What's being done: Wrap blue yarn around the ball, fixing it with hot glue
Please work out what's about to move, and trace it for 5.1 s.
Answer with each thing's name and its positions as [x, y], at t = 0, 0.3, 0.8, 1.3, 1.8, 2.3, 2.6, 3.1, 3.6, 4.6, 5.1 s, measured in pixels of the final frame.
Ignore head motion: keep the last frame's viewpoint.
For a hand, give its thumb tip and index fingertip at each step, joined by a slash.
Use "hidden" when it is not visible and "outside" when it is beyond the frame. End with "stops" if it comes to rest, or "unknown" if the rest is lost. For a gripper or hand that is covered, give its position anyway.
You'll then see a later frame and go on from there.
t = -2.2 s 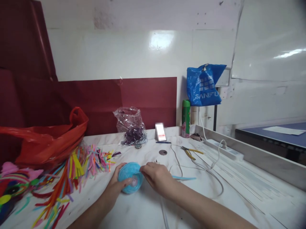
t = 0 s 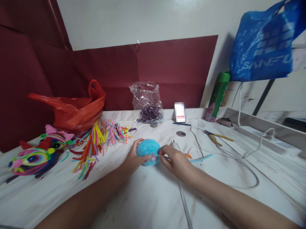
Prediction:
left hand: [153, 156]/[144, 140] [156, 158]/[145, 140] [154, 157]/[145, 141] [151, 155]/[143, 140] [148, 147]/[144, 140] [152, 154]/[144, 142] [153, 156]/[144, 142] [151, 150]/[143, 143] [150, 150]/[143, 143] [153, 154]/[143, 144] [150, 149]/[144, 144]

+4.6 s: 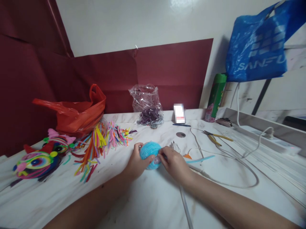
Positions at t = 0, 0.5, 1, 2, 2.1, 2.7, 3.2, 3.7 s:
blue yarn-wrapped ball: [151, 155] [151, 155] [150, 155] [147, 151] [147, 152] [150, 153] [149, 155] [145, 149]
blue fuzzy yarn strand: [189, 162] [189, 162] [189, 161] [176, 144] [175, 144] [194, 164] [192, 161] [186, 142]
left hand: [153, 156]/[144, 146] [150, 151]/[144, 146] [151, 155]/[144, 144] [145, 148]/[140, 144] [146, 149]/[141, 144] [151, 153]/[143, 143] [152, 154]/[143, 145] [143, 145]/[140, 141]
right hand: [161, 154]/[160, 158] [160, 155]/[160, 158] [161, 156]/[158, 156] [162, 155]/[159, 157] [162, 154]/[157, 152] [162, 154]/[156, 155] [162, 157]/[156, 158] [165, 148]/[160, 145]

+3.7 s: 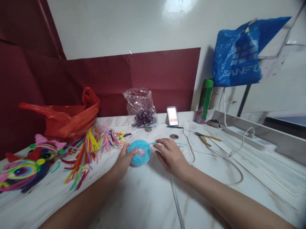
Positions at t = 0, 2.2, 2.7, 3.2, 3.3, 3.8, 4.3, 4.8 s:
blue fuzzy yarn strand: [178, 144] [155, 134] stops
right hand: [159, 151]/[153, 147] [161, 163]/[160, 170] [161, 165]/[158, 170] [162, 164]/[159, 170] stops

